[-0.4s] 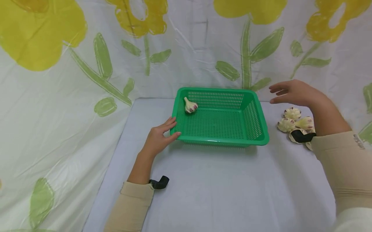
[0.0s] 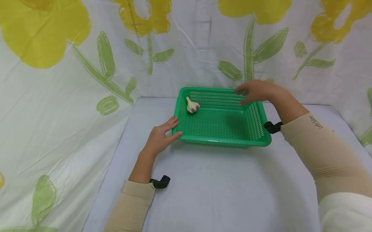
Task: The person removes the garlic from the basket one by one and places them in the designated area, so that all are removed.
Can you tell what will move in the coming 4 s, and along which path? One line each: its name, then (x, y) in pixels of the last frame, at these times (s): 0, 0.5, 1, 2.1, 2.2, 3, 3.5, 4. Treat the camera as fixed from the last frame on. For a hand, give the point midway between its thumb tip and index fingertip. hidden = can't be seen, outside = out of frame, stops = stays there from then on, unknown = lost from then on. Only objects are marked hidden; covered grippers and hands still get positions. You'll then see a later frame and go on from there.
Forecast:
white garlic bulb with purple streaks: (192, 106) (192, 106) (192, 106) (194, 111) (194, 111) (198, 112) (198, 108) hidden
right hand: (234, 99) (205, 107) (193, 108) (190, 112) (191, 112) (194, 113) (194, 109) unknown

